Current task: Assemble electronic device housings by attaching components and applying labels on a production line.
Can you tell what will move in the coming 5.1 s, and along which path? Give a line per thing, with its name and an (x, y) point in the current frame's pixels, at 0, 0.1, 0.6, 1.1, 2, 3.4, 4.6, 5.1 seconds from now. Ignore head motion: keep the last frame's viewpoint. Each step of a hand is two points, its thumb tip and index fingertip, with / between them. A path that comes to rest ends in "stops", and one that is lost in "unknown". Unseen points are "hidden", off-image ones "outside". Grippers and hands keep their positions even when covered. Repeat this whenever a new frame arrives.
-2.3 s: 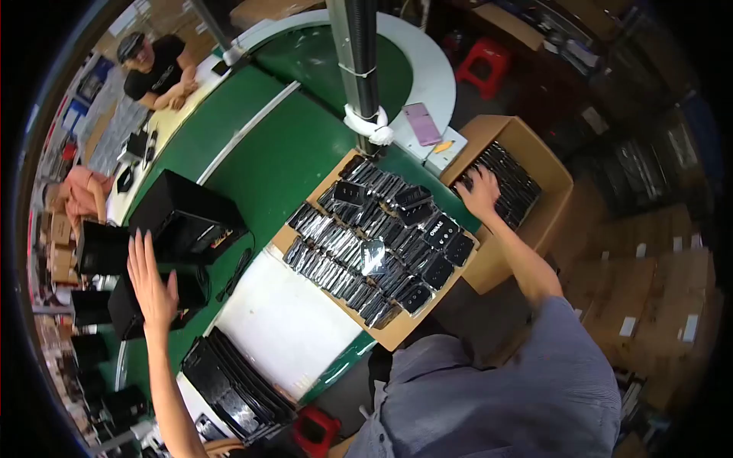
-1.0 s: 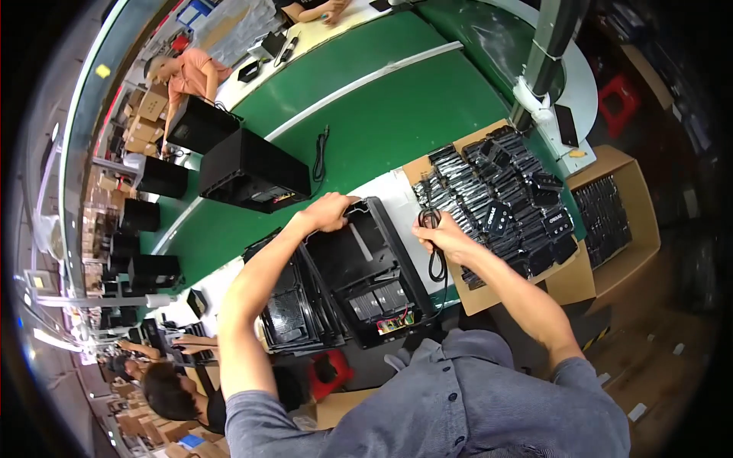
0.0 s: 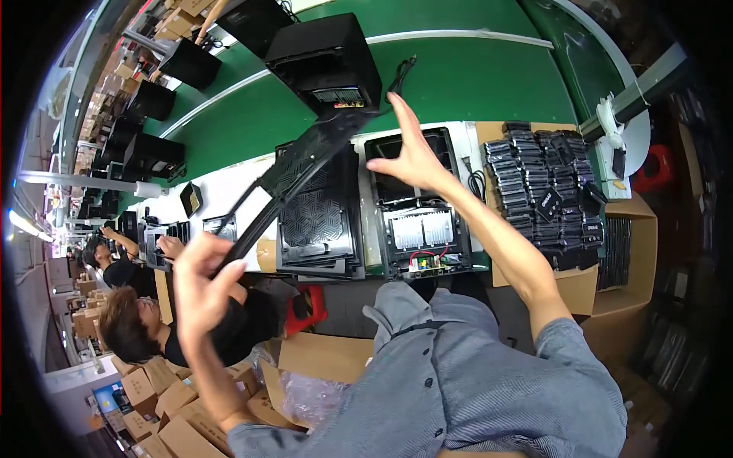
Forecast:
black device housing with power cord: (418, 206) (418, 206) (418, 206) (418, 206) (418, 206) (414, 208) (496, 221) (496, 221)
black cover panel with patterned grille: (300, 172) (320, 166) (430, 211) (414, 210) (414, 209) hidden hidden hidden
small black faceplate with logo and film: hidden hidden hidden hidden hidden hidden (557, 264) (543, 253)
left hand: (241, 264)/(233, 254) (214, 265)/(210, 249) (389, 140)/(386, 129) (393, 141)/(393, 131) (406, 144)/(395, 130) (372, 180)/(362, 181) (551, 231)/(541, 241) (540, 256)/(532, 263)
right hand: (377, 161)/(388, 103) (384, 154)/(382, 106) (469, 277)/(457, 280) (436, 275)/(423, 288) (375, 283)/(372, 243) (503, 238)/(495, 226) (561, 258)/(559, 248) (553, 248)/(550, 245)

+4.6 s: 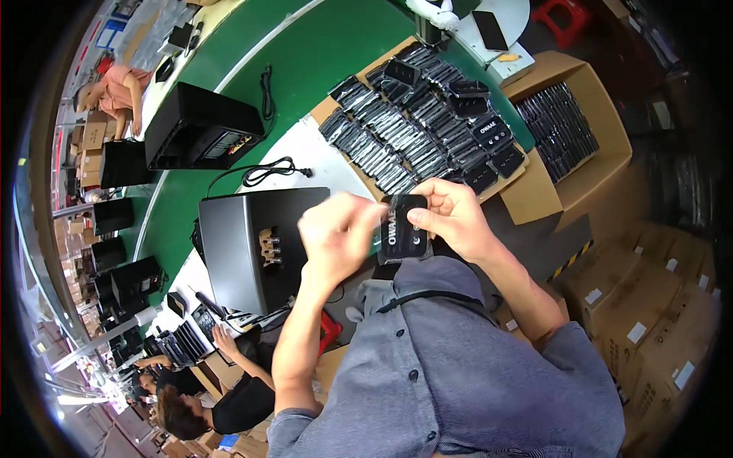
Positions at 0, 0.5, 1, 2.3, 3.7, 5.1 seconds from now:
small black faceplate with logo and film: (403, 228) (385, 222) (377, 235) (376, 235) (301, 240) (280, 241)
left hand: (364, 203)/(357, 221) (374, 232)/(374, 242) (363, 247)/(358, 258) (363, 245)/(353, 254) (209, 238)/(222, 243) (226, 241)/(219, 226)
right hand: (411, 215)/(408, 202) (401, 207)/(399, 203) (403, 209)/(402, 216) (386, 230)/(399, 234) (297, 238)/(311, 245) (284, 256)/(296, 256)

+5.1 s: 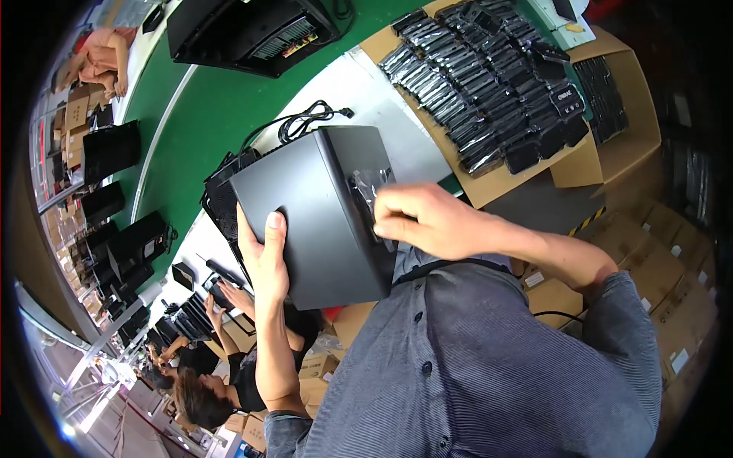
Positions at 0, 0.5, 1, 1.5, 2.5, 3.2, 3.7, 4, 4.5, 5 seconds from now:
black device housing with power cord: (316, 215) (325, 207) (390, 187) (110, 228) outside (174, 0) stops
black device housing with power cord: (252, 29) (252, 29) (252, 29) (252, 29) (252, 29) outside (211, 76) (332, 162) (352, 162) (352, 162)
black cover panel with patterned grille: hidden (251, 216) (251, 216) (251, 216) (251, 216) (251, 216) (251, 216) (251, 216) (258, 213) (268, 213)
small black faceplate with logo and film: (369, 206) (378, 198) (257, 193) (114, 196) hidden hidden hidden hidden hidden hidden
left hand: (279, 209)/(257, 186) (274, 234)/(268, 229) (372, 206)/(325, 230) (47, 286)/(60, 291) outside outside (85, 114)/(97, 52) (259, 128)/(274, 95) (288, 245)/(273, 243) (277, 301)/(266, 295)
right hand: (377, 228)/(392, 226) (427, 169)/(430, 152) (505, 140)/(427, 117) (348, 90)/(331, 95) (350, 145)/(346, 132) (374, 63)/(369, 58) (342, 22)/(329, 39) (390, 120)/(387, 118) (401, 117)/(395, 101) (367, 130)/(356, 117)

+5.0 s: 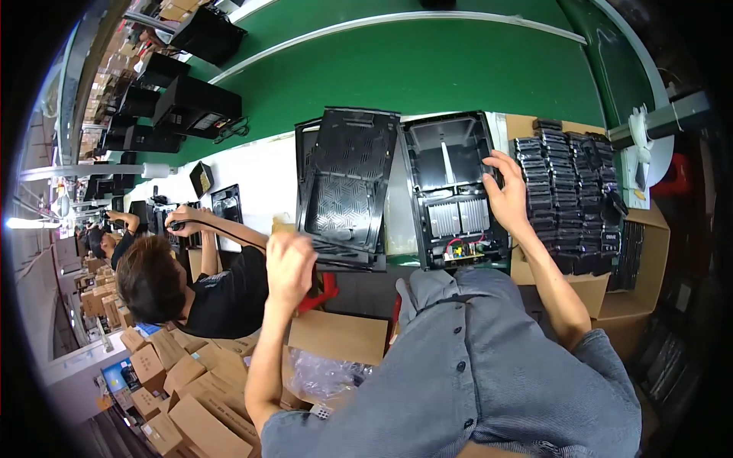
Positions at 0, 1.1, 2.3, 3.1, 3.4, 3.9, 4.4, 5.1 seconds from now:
black cover panel with patterned grille: (349, 183) (320, 139) (449, 191) (449, 195) (455, 194) (450, 196) (469, 196) (514, 150)
left hand: (317, 260)/(315, 247) (207, 104)/(210, 84) (438, 120)/(434, 111) (438, 121)/(438, 111) (447, 121)/(439, 105) (445, 122)/(431, 105) (465, 171)/(463, 155) (468, 205)/(443, 191)
right hand: (488, 177)/(486, 163) (410, 225)/(406, 194) (464, 259)/(450, 271) (460, 262)/(449, 281) (460, 263)/(454, 282) (419, 238)/(435, 201) (474, 250)/(493, 232) (511, 262)/(544, 254)

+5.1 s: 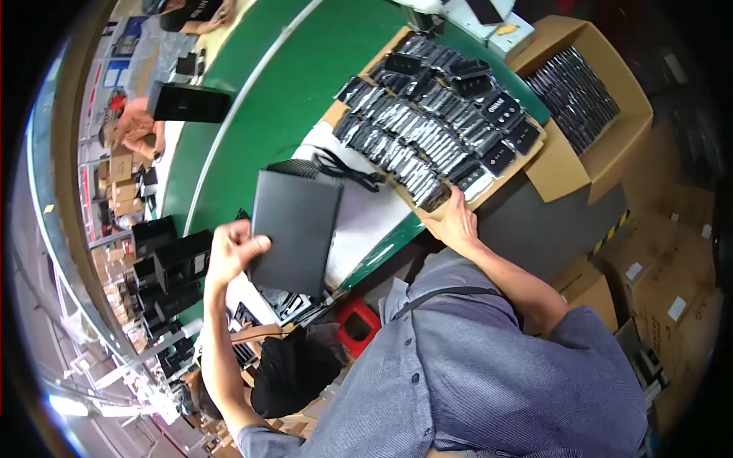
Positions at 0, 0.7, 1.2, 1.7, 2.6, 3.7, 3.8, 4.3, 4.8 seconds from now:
black device housing with power cord: (294, 231) (274, 219) (275, 219) (275, 219) (275, 219) (275, 219) (275, 219) (275, 219) (268, 221)
small black faceplate with logo and film: hidden (431, 201) (431, 207) (428, 221) (406, 232) (380, 234) (378, 226) (329, 219) (294, 223)
left hand: (282, 245)/(261, 252) (223, 230)/(224, 226) (312, 253)/(303, 241) (415, 221)/(410, 215) (397, 239)/(398, 227) (381, 246)/(373, 232) (384, 245)/(373, 230) (210, 216)/(206, 217) (229, 213)/(235, 225)
right hand: (425, 218)/(452, 184) (427, 214)/(451, 191) (441, 212)/(449, 203) (437, 217)/(442, 213) (422, 214)/(420, 204) (394, 238)/(392, 238) (387, 234)/(389, 236) (333, 217)/(339, 226) (297, 220)/(305, 230)

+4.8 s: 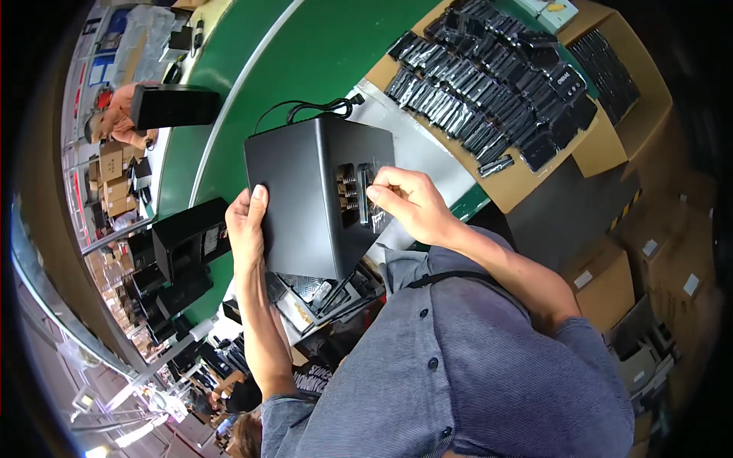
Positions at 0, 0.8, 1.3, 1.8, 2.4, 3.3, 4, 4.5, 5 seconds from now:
small black faceplate with logo and film: (365, 195) (355, 191) (355, 194) (355, 194) (357, 195) (351, 192) (353, 191) (349, 191) (358, 196)
left hand: (263, 186)/(271, 203) (273, 189)/(261, 173) (281, 190)/(261, 174) (288, 187)/(262, 171) (288, 187)/(268, 169) stops
right hand: (372, 191)/(381, 203) (348, 185)/(369, 195) (346, 187)/(369, 193) (347, 186)/(369, 198) (349, 184)/(377, 192) (348, 181)/(374, 182) (349, 182)/(374, 181) (346, 181)/(373, 180) (358, 182)/(386, 191)

